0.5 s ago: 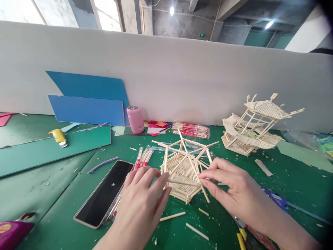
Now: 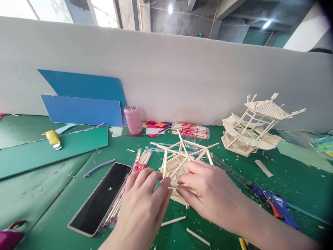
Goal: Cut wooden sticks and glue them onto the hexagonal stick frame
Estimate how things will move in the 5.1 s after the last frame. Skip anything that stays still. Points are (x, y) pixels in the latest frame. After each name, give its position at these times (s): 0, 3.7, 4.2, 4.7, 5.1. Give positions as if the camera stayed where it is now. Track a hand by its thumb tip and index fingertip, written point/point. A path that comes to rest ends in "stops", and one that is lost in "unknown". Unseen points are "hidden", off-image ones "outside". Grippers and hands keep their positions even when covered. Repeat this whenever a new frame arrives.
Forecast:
right hand: (183, 185)/(188, 194) (197, 175)/(189, 179) (198, 174)/(183, 172) (196, 173)/(185, 174) (195, 172)/(184, 173)

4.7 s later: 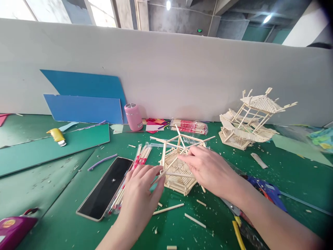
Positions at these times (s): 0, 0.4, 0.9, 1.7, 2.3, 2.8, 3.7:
left hand: (164, 178)/(164, 172) (164, 176)/(163, 174) (165, 177)/(169, 172) (163, 175)/(171, 171) (164, 175)/(170, 172) (163, 157)/(162, 165) (167, 150)/(165, 161)

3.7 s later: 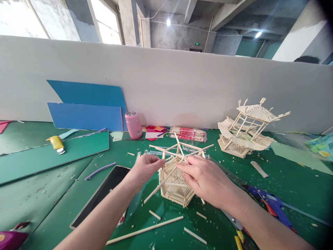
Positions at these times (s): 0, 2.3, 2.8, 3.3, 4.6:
right hand: (186, 171)/(183, 177) (186, 173)/(179, 172) (207, 246)/(202, 242) outside (219, 192)/(216, 185)

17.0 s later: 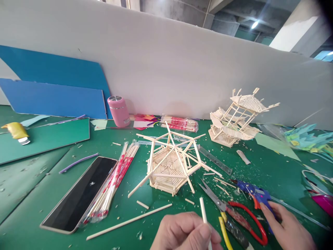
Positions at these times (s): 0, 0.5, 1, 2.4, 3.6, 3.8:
short wooden stick: hidden hidden (206, 194) (193, 186) stops

